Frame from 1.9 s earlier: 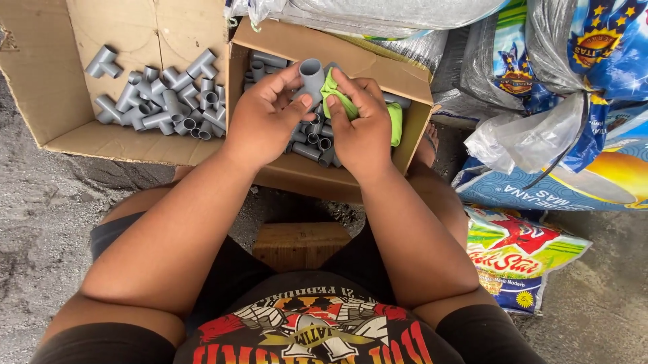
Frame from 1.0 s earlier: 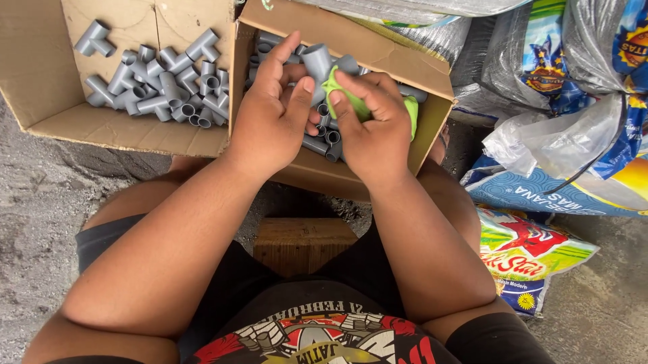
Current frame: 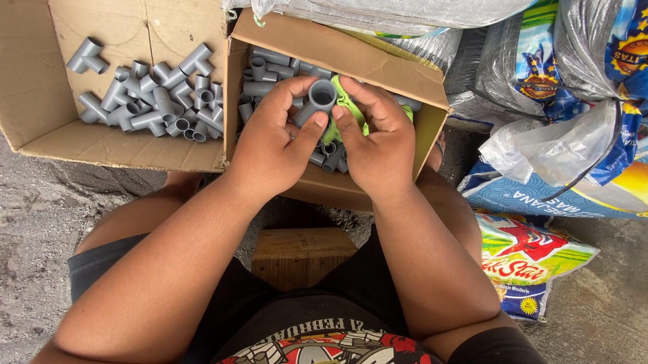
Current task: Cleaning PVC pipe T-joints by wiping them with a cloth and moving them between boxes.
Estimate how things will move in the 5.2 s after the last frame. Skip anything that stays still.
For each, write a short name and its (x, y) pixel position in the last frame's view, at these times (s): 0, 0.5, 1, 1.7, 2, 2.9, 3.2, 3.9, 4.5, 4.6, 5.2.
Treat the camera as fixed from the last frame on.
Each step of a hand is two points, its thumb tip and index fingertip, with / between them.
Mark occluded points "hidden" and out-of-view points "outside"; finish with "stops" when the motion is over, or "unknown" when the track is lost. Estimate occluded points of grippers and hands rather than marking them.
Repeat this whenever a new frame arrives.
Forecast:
grey PVC T-joint: (317, 101) (283, 102) (284, 113) (288, 114) (288, 115) (312, 106) (312, 102) (305, 90) (316, 99) (315, 105) (305, 116)
lime green cloth: (349, 114) (344, 127) (360, 131) (359, 130) (357, 132) (352, 119) (340, 121) (327, 135) (345, 124) (344, 125) (376, 137)
left hand: (321, 115)/(319, 85) (310, 101)/(302, 94) (300, 113)/(295, 109) (311, 115)/(302, 110) (311, 116)/(302, 113) (329, 115)/(322, 82) (315, 121)/(315, 83) (291, 118)/(316, 93) (306, 128)/(325, 101) (314, 124)/(324, 98) (292, 110)/(314, 87)
right hand: (337, 109)/(345, 81) (323, 126)/(336, 91) (361, 186)/(354, 170) (360, 189)/(350, 194) (339, 214)/(333, 224) (353, 103)/(349, 89) (340, 112)/(347, 91) (323, 126)/(333, 124) (347, 91)/(353, 110) (355, 86)/(357, 108) (309, 139)/(315, 147)

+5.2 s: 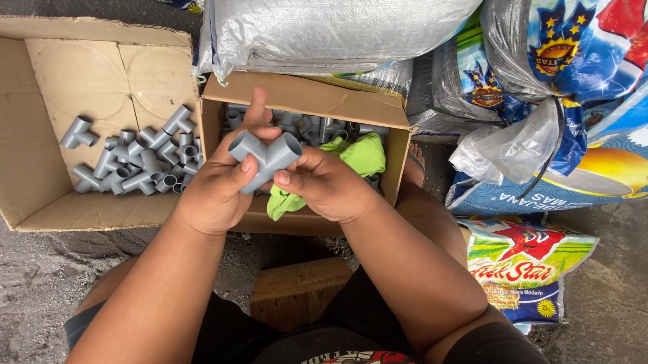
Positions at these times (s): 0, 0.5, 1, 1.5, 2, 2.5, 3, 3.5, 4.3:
grey PVC T-joint: (265, 159) (261, 141) (285, 169) (290, 168) (285, 163) (294, 157) (297, 163) (281, 158) (280, 149)
lime green cloth: (332, 167) (334, 169) (367, 157) (342, 169) (354, 163) (357, 156) (339, 156) (348, 161) (345, 162)
left hand: (252, 156)/(270, 133) (263, 149)/(264, 123) (302, 176)/(301, 138) (303, 177)/(297, 154) (300, 170)/(291, 136) (303, 169)/(296, 134) (309, 172)/(300, 134) (293, 165)/(282, 129) (295, 152)/(282, 118)
right hand: (271, 178)/(279, 184) (274, 164)/(286, 177) (280, 152)/(289, 156) (303, 144)/(317, 148) (303, 159)/(303, 146) (305, 153)/(305, 141) (311, 147)/(304, 134) (275, 189)/(285, 130) (271, 196)/(299, 117)

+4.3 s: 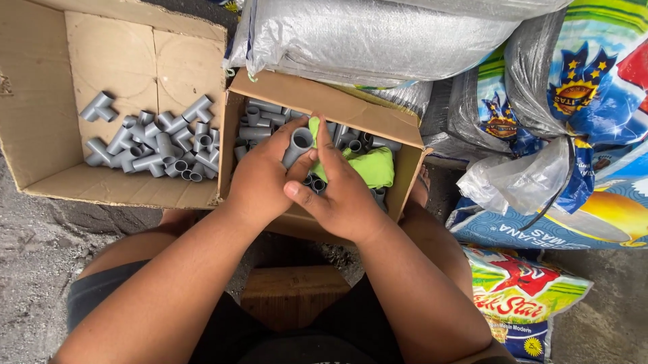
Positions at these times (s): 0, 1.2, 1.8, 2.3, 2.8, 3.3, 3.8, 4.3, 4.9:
grey PVC T-joint: (299, 146) (320, 157) (335, 158) (337, 150) (335, 141) (324, 148) (318, 158) (333, 151) (337, 159)
lime green cloth: (361, 167) (359, 162) (342, 133) (317, 160) (312, 150) (311, 139) (305, 149) (316, 159) (319, 175)
left hand: (314, 151)/(305, 116) (334, 169)/(329, 143) (325, 175)/(333, 159) (314, 171)/(315, 158) (310, 162)/(320, 153) (305, 160)/(318, 137) (292, 160)/(321, 156) (319, 166)/(324, 157) (315, 160)/(320, 154)
right hand: (287, 189)/(322, 117) (342, 143)/(338, 116) (301, 178)/(342, 109) (324, 151)/(345, 100) (319, 159)/(344, 101) (321, 147)/(313, 119) (317, 156)/(315, 112) (339, 152)/(337, 110) (346, 151)/(327, 115)

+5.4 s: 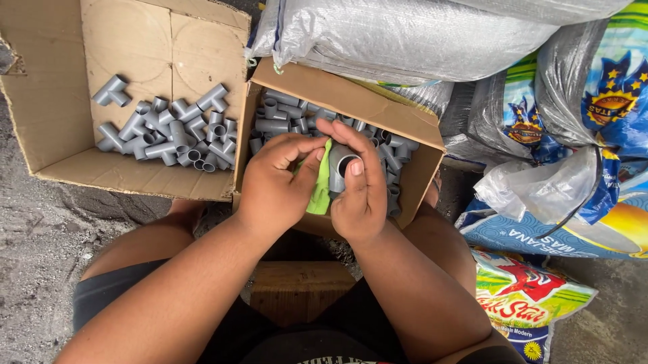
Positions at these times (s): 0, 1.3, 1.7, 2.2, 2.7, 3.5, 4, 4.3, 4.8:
grey PVC T-joint: (344, 167) (354, 154) (344, 161) (341, 136) (327, 126) stops
lime green cloth: (319, 182) (336, 171) (321, 188) (324, 162) (331, 171) (339, 163) (341, 161) (337, 167) (328, 173)
left hand: (316, 149)/(324, 138) (339, 152)/(351, 140) (320, 146)/(331, 137) (339, 154)/(343, 126) (320, 133)/(315, 112) (316, 134)/(328, 116) (316, 133)/(329, 116) (317, 133)/(331, 116) (309, 126)/(319, 109)
right hand: (360, 159)/(339, 123) (366, 133)/(344, 117) (345, 137)/(328, 113) (368, 131)/(345, 110) (352, 142)/(357, 113) (340, 150)/(340, 124) (348, 152)/(352, 127) (334, 161)/(333, 147) (337, 153)/(358, 126)

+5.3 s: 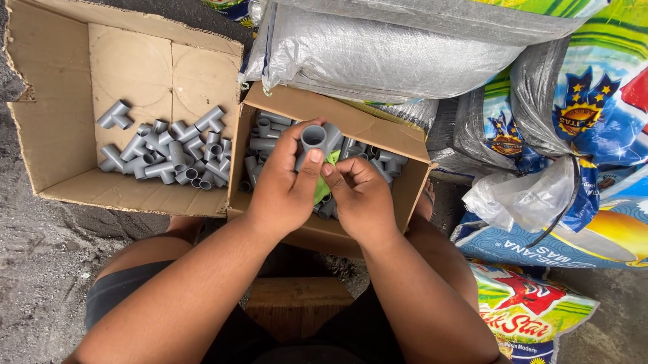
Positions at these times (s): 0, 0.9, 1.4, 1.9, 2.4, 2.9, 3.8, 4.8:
left hand: (315, 148)/(321, 124) (310, 156)/(320, 135) (310, 154)/(320, 136) (297, 147)/(312, 130) (304, 152)/(305, 123) (304, 153)/(291, 120) (318, 148)/(325, 144) (313, 158)/(311, 129)
right hand: (328, 165)/(327, 174) (338, 164)/(337, 156) (325, 176)/(323, 171) (327, 168)/(329, 163) (343, 149)/(346, 141) (340, 153)/(342, 140) (327, 166)/(324, 158) (327, 164)/(330, 157)

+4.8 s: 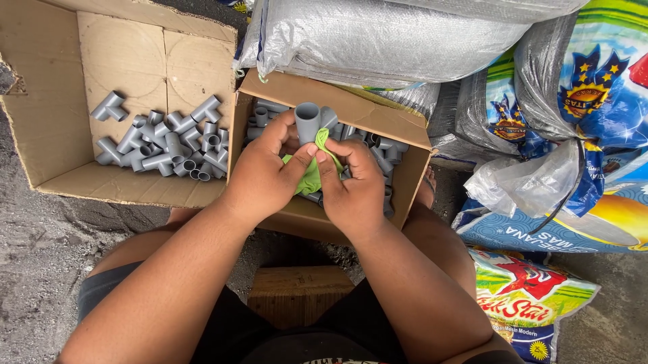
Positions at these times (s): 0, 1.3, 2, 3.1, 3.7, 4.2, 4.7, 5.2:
grey PVC T-joint: (311, 123) (312, 135) (317, 133) (313, 135) (309, 142) (296, 137) (317, 141) (320, 132)
lime green cloth: (314, 167) (320, 164) (329, 160) (312, 159) (317, 167) (309, 169) (321, 167) (364, 141)
left hand: (311, 145)/(307, 116) (316, 144)/(313, 120) (321, 151)/(311, 127) (323, 160)/(307, 137) (318, 165)/(302, 142) (310, 158)/(295, 132) (334, 165)/(318, 135) (317, 147)/(318, 123)
right hand: (325, 151)/(327, 143) (331, 142)/(330, 130) (339, 141)/(340, 130) (317, 164)/(320, 146) (508, 271)/(502, 280) (326, 188)/(333, 149) (333, 163)/(344, 158) (398, 130)/(408, 129)

